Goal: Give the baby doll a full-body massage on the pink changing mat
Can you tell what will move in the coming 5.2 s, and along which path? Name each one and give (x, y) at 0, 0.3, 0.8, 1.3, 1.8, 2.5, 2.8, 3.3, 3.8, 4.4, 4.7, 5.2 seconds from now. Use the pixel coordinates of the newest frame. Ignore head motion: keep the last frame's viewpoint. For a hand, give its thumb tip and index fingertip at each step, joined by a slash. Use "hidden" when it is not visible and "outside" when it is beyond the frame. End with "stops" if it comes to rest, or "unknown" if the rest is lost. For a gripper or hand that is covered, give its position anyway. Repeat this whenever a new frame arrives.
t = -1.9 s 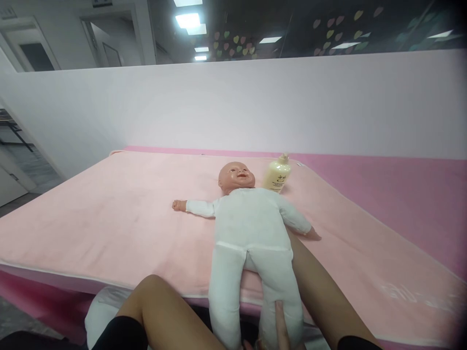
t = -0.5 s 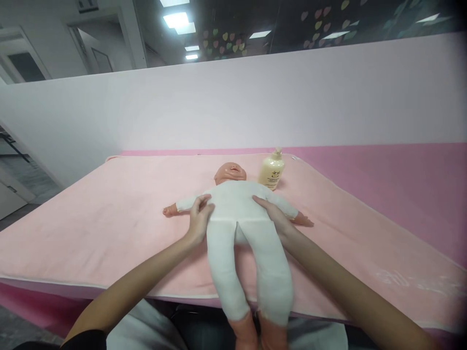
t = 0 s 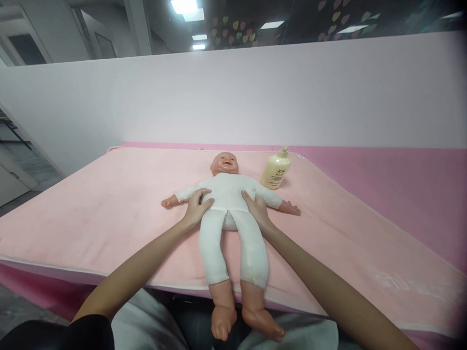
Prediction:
left hand: (211, 199)/(211, 191) (209, 198)/(210, 193) (206, 196)/(208, 194) (222, 156)/(218, 150) (221, 157)/(221, 150) (223, 155)/(221, 152) (219, 156)/(220, 152) (221, 157)/(220, 152) (220, 155)/(219, 152) (220, 156)/(218, 153) (218, 157)/(218, 153) (225, 172)/(217, 156)
right hand: (241, 190)/(241, 189) (242, 191)/(241, 190) (245, 192)/(245, 192) (237, 155)/(234, 156) (227, 154)/(226, 150) (230, 156)/(229, 151) (233, 156)/(230, 152) (230, 157)/(230, 153) (232, 156)/(230, 154) (231, 158)/(230, 154) (232, 157)/(231, 154) (229, 170)/(235, 158)

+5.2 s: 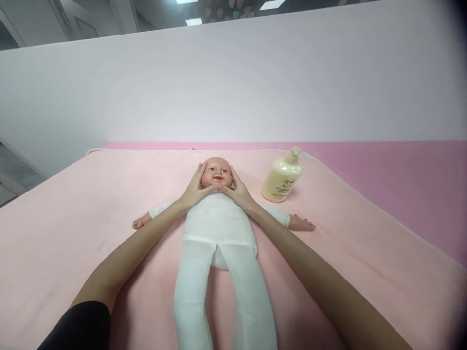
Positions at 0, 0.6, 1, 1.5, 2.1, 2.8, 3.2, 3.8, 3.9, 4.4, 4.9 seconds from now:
left hand: (217, 185)/(206, 162) (212, 180)/(205, 162) (207, 176)/(205, 163) (212, 179)/(205, 162) (213, 181)/(205, 162) (209, 177)/(206, 163) (214, 182)/(206, 163) (208, 176)/(207, 163) (207, 175)/(207, 163) (213, 181)/(207, 163) (208, 177)/(206, 163)
right hand: (221, 182)/(229, 164) (223, 179)/(226, 163) (229, 175)/(227, 164) (220, 183)/(227, 164) (220, 183)/(227, 165) (226, 176)/(227, 164) (222, 181)/(227, 164) (227, 178)/(227, 164) (228, 176)/(227, 164) (221, 182)/(227, 164) (231, 173)/(227, 165)

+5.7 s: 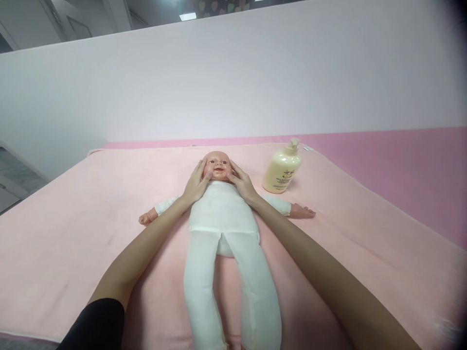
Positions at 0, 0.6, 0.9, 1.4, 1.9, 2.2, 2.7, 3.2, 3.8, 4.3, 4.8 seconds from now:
left hand: (210, 172)/(207, 159) (216, 176)/(205, 158) (212, 173)/(205, 159) (205, 170)/(205, 159) (211, 173)/(204, 159) (213, 175)/(203, 158) (209, 171)/(204, 158) (214, 175)/(205, 158) (210, 156)/(208, 145) (271, 134)/(293, 150) (286, 131)/(296, 152)
right hand: (226, 173)/(228, 158) (222, 176)/(229, 159) (224, 173)/(228, 158) (230, 169)/(228, 159) (222, 175)/(227, 159) (222, 175)/(227, 159) (230, 168)/(227, 159) (222, 175)/(228, 159) (243, 158)/(234, 159) (320, 128)/(300, 130) (302, 137)/(286, 135)

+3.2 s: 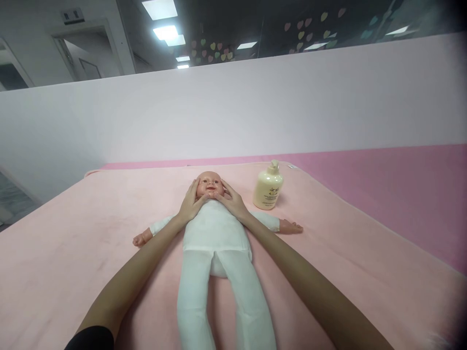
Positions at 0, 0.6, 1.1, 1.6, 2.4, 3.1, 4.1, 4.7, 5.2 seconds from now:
left hand: (208, 194)/(199, 178) (203, 177)/(201, 167) (255, 158)/(276, 170) (266, 156)/(277, 172) (221, 226)/(220, 209) (196, 217)/(200, 208) (219, 229)/(218, 212) (193, 215)/(196, 204) (187, 223)/(198, 210)
right hand: (214, 194)/(220, 179) (232, 179)/(225, 179) (293, 153)/(278, 155) (280, 160)/(267, 159) (222, 210)/(216, 210) (202, 230)/(198, 221) (229, 211)/(223, 203) (203, 237)/(197, 239) (210, 220)/(214, 205)

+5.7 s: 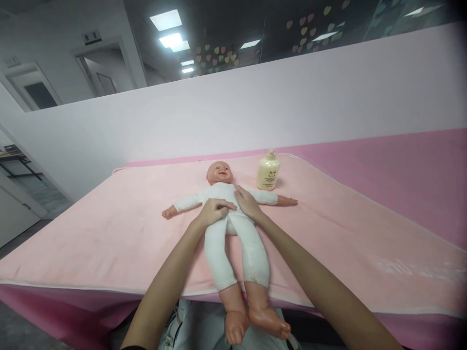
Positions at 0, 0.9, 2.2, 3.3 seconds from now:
left hand: (225, 209)/(236, 210) (204, 197)/(209, 190) (214, 194)/(207, 187) (176, 196)/(174, 205)
right hand: (235, 191)/(233, 185) (216, 205)/(211, 204) (222, 199)/(218, 191) (279, 191)/(278, 196)

